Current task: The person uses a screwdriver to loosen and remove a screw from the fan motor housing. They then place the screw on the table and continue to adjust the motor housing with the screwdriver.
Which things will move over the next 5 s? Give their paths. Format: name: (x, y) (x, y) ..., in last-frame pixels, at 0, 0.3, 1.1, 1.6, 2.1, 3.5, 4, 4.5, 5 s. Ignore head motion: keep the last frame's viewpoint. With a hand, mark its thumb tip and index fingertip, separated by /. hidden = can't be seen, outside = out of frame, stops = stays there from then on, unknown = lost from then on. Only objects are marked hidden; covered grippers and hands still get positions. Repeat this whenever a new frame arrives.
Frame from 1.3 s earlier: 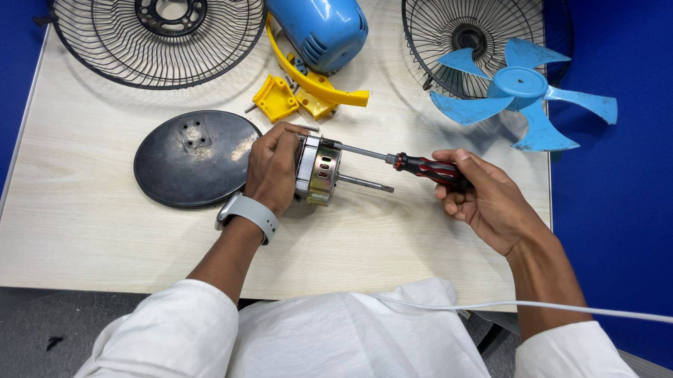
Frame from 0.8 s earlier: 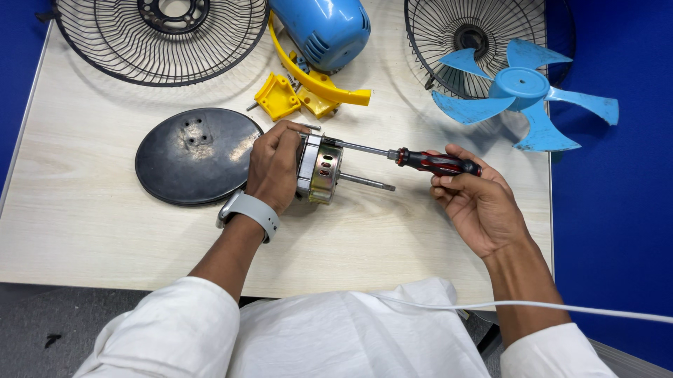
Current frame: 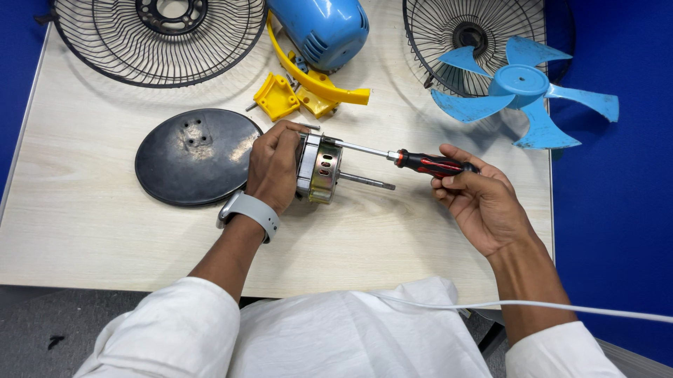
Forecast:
red and black screwdriver: (407, 160) (405, 161) (406, 158) (405, 164) (413, 167) (361, 112) (340, 115) (371, 109) (359, 113)
long metal screw: (326, 141) (326, 142) (325, 141) (328, 141) (330, 142) (334, 140) (325, 138) (350, 134) (335, 130)
right hand: (450, 180)/(442, 150) (463, 144)/(436, 156) (450, 177)/(452, 137) (448, 179)/(447, 158) (462, 179)/(460, 166) (348, 139)/(351, 150) (332, 143)/(343, 156) (363, 134)/(367, 145) (351, 137)/(364, 147)

